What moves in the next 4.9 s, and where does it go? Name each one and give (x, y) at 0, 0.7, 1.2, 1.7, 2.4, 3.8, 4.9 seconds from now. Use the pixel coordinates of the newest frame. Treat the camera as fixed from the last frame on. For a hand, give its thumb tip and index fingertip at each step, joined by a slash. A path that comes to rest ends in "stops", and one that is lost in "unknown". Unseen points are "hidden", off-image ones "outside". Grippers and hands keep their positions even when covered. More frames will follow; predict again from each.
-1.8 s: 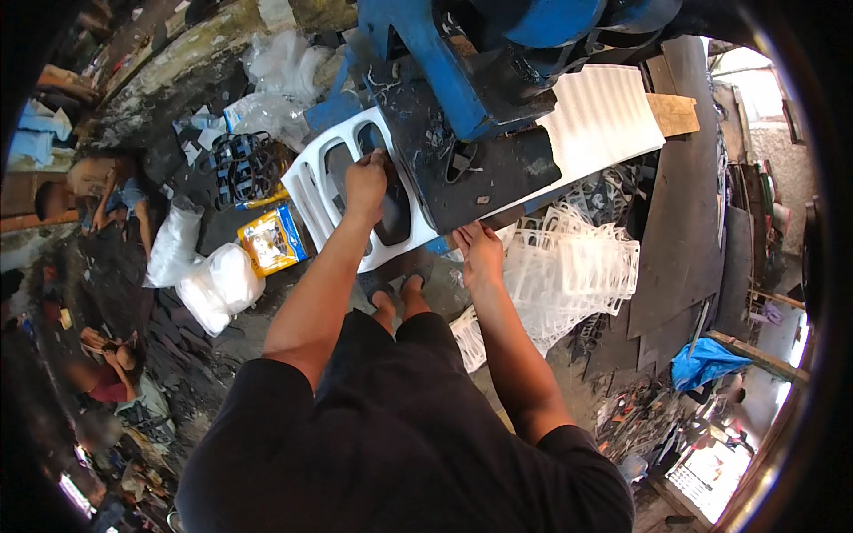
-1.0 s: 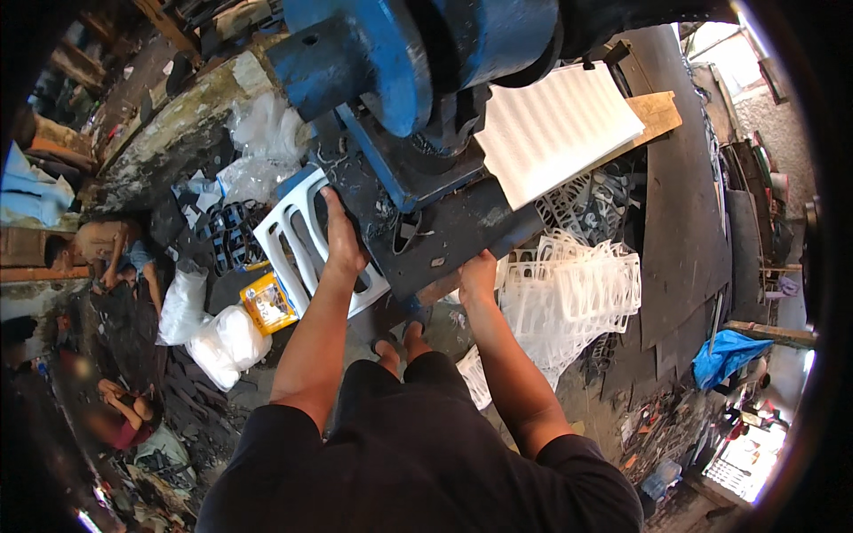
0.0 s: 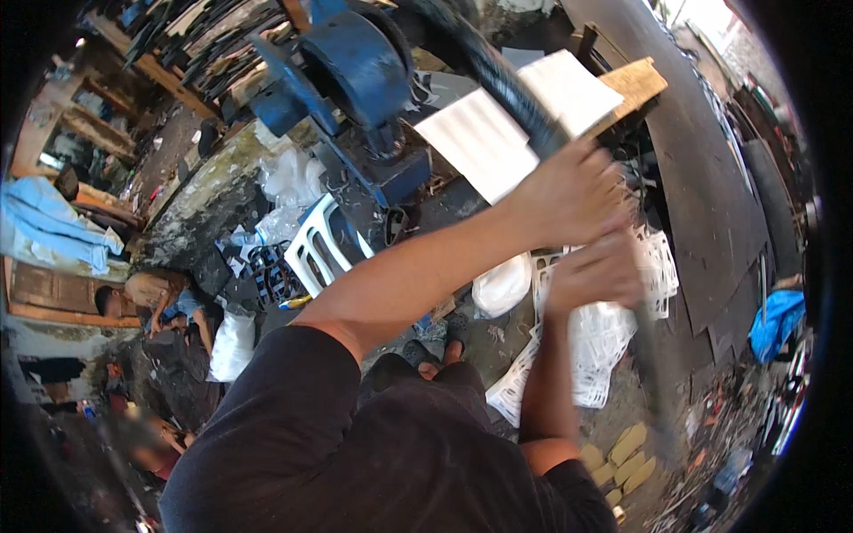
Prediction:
long white foam sheet stack: (486, 144) (486, 144) (486, 144) (512, 136) (518, 154) (512, 142) (529, 130)
blue sole-shaped cutting die: hidden hidden hidden hidden (391, 262) (376, 278) (371, 289)
long black press lever: (540, 131) hidden hidden hidden outside stops
white foam sole cutout: hidden hidden hidden hidden (396, 270) (379, 293) (361, 287)
right hand: (607, 212)/(627, 208) (661, 30)/(666, 9) (582, 43)/(599, 18) (459, 254)/(454, 250) (438, 278)/(438, 275) (353, 247)/(363, 242) (361, 276)/(378, 251)

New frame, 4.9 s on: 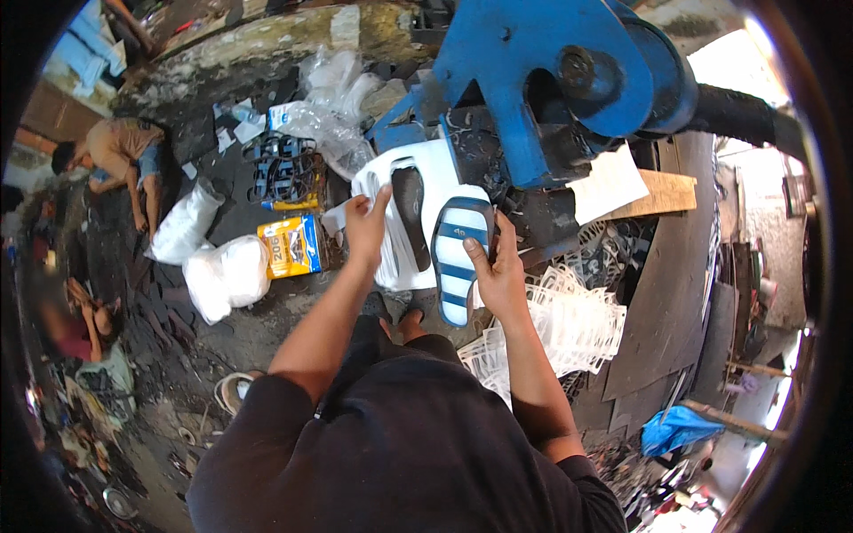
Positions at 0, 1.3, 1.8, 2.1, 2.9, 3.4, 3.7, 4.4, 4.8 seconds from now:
long white foam sheet stack: (605, 184) (537, 191) (537, 191) (537, 191) (589, 168) (598, 178) (598, 185) (601, 190) (596, 176)
blue sole-shaped cutting die: (460, 256) (521, 329) (483, 312) (483, 310) (493, 321) (492, 297) (427, 216) (420, 207) (449, 223)
white foam sole cutout: (456, 251) (516, 312) (481, 272) (497, 270) hidden hidden hidden hidden hidden
left hand: (407, 199)/(388, 197) (495, 352)/(514, 312) (470, 336)/(473, 297) (471, 334)/(469, 295) (410, 205)/(409, 208) (425, 219)/(425, 220) (402, 219)/(400, 201) (404, 220)/(403, 212) (395, 222)/(398, 210)
right hand: (466, 241)/(484, 223) (535, 315)/(541, 305) (500, 269)/(509, 264) (511, 272)/(517, 270) (519, 363)/(519, 347) (499, 352)/(489, 333) (417, 276)/(437, 261) (408, 257)/(428, 244) (514, 265)/(516, 269)

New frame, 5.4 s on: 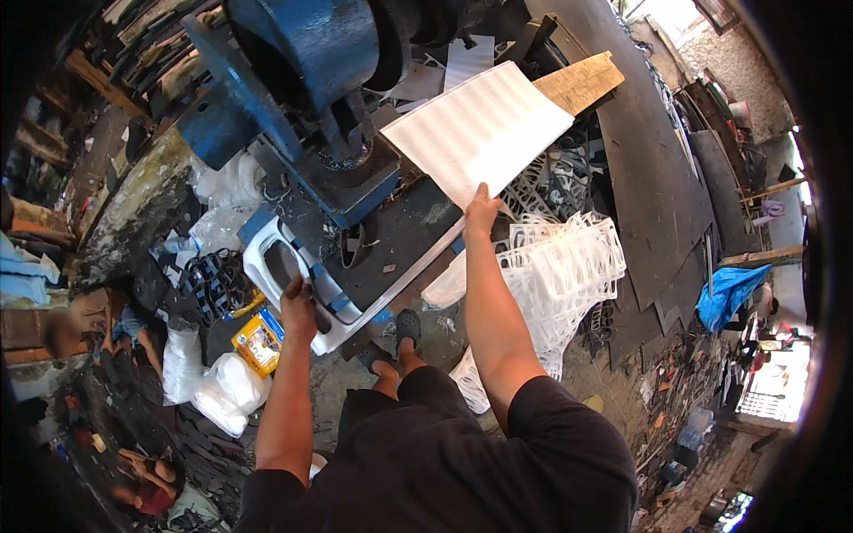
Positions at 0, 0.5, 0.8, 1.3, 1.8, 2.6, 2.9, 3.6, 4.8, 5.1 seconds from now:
long white foam sheet stack: (469, 136) (482, 140) (487, 137) (487, 151) (488, 156) (482, 153) (477, 149) (478, 137) (511, 192) (511, 192)
blue sole-shaped cutting die: (324, 289) (324, 289) (324, 289) (324, 289) (324, 289) (342, 285) (340, 284) hidden hidden hidden
long black press lever: outside outside outside outside outside outside outside outside (522, 120) (521, 158)
left hand: (306, 283)/(304, 272) (285, 215)/(281, 205) (299, 217)/(299, 213) (303, 226)/(303, 208) (302, 228)/(301, 215) (306, 212)/(307, 206) (298, 211)/(299, 203) (299, 232)/(330, 236) unknown
right hand: (481, 183)/(485, 194) (413, 294)/(408, 292) (390, 300)/(384, 287) (400, 299)/(393, 285) (400, 296)/(395, 284) (378, 316)/(390, 288) (380, 315)/(393, 283) (425, 268)/(422, 270) (659, 85)/(676, 60) (533, 258)/(579, 245)

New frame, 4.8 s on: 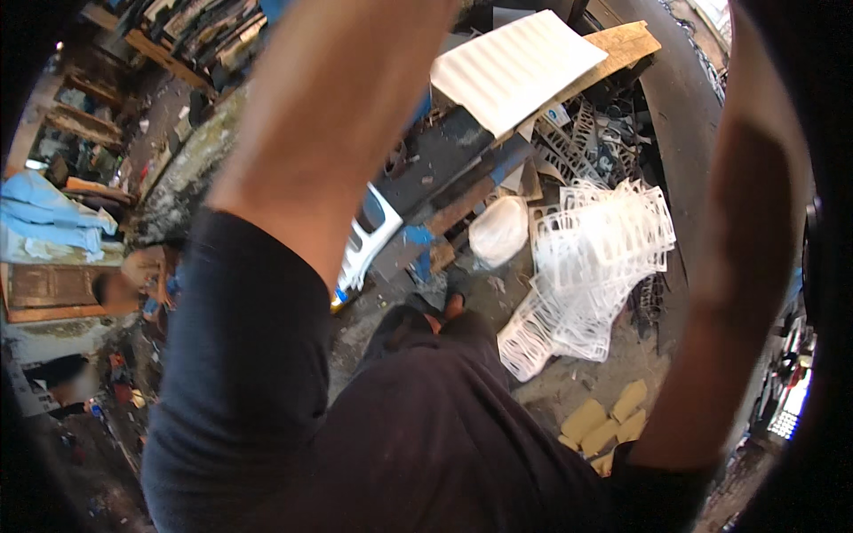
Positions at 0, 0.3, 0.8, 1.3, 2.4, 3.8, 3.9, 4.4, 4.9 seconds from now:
long white foam sheet stack: (509, 75) (509, 75) (509, 75) (509, 75) (502, 98) (464, 95) (448, 96) stops
blue sole-shaped cutting die: hidden hidden hidden hidden (389, 212) (370, 215) (373, 218) (417, 233) (494, 281)
long black press lever: (511, 36) (521, 69) hidden hidden hidden outside outside hidden hidden
white foam sole cutout: hidden hidden hidden hidden (395, 220) (353, 215) (351, 224) (401, 202) (528, 226)
right hand: outside (552, 164)/(592, 150) outside outside (426, 223)/(425, 222) (356, 184)/(359, 149) (361, 195)/(363, 159) (421, 211)/(423, 200) (542, 223)/(548, 208)

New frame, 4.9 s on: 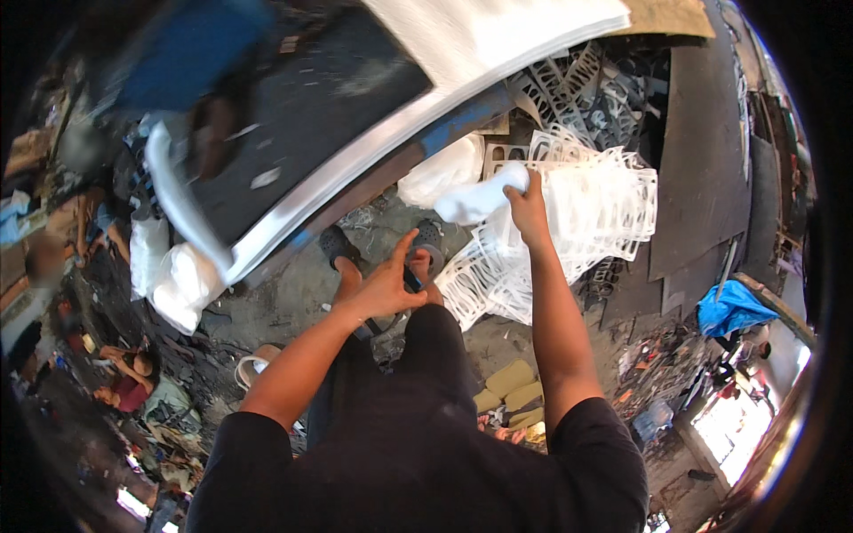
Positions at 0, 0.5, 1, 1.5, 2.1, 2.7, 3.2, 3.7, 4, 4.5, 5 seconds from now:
blue sole-shaped cutting die: (416, 270) (433, 230) (435, 209) (459, 196) (408, 214) (405, 216) (387, 227) (385, 234) (382, 237) (381, 236) (434, 250)
white foam sole cutout: (482, 195) (444, 168) (446, 161) hidden hidden hidden hidden hidden hidden hidden hidden
clear plastic bag of foam soles: (440, 171) (440, 171) (440, 167) (468, 163) (466, 175) (459, 178) (454, 174) (458, 176) (457, 186) (438, 181) (438, 181)
left hand: (425, 293)/(415, 227) (448, 229)/(435, 195) (450, 212)/(441, 175) (470, 199)/(462, 163) (424, 201)/(409, 181) (424, 219)/(418, 192) (412, 196)/(401, 174) (407, 192)/(397, 173) (413, 200)/(404, 173) (403, 211)/(388, 182) (453, 315)/(390, 252)
right hand: (505, 188)/(520, 168) (465, 170)/(473, 157) (474, 159)/(479, 165) (501, 173)/(503, 172) (499, 179)/(504, 177) (438, 196)/(426, 186) (451, 171)/(459, 156) (487, 156)/(497, 147) (444, 181)/(435, 164) (451, 171)/(441, 156) (472, 250)/(426, 256)

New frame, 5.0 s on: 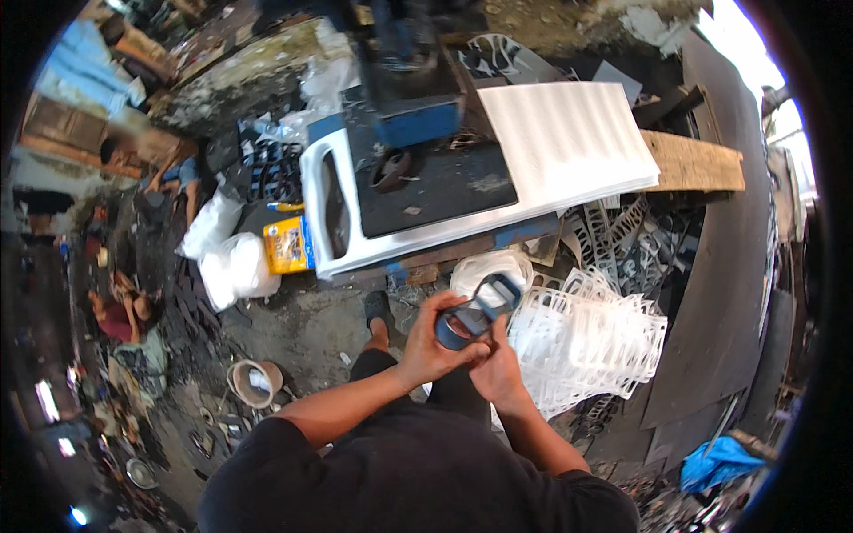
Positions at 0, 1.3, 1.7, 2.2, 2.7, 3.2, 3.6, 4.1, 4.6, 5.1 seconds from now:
long white foam sheet stack: (549, 147) (553, 156) (558, 153) (564, 155) (576, 156) (574, 162) (574, 163) (572, 162) (579, 165) (575, 157)
blue sole-shaped cutting die: (477, 310) (354, 200) (358, 195) (390, 208) (390, 208) (390, 208) (385, 200) (390, 201) stops
left hand: (480, 348)/(455, 293) (333, 212)/(342, 208) (337, 209)/(346, 206) (338, 206)/(345, 204) (372, 191)/(376, 189) (371, 137)/(374, 137) (366, 124)/(370, 122) (373, 136)/(381, 133) (381, 134)/(388, 128) (367, 168)/(376, 170)
right hand: (503, 316)/(470, 315) (333, 244)/(345, 231) (338, 238)/(351, 227) (411, 254)/(416, 259) (455, 239)/(453, 239) (405, 254)/(408, 241) (408, 264)/(429, 256) (389, 255)/(417, 242) (395, 255)/(422, 242) (438, 252)/(443, 253)

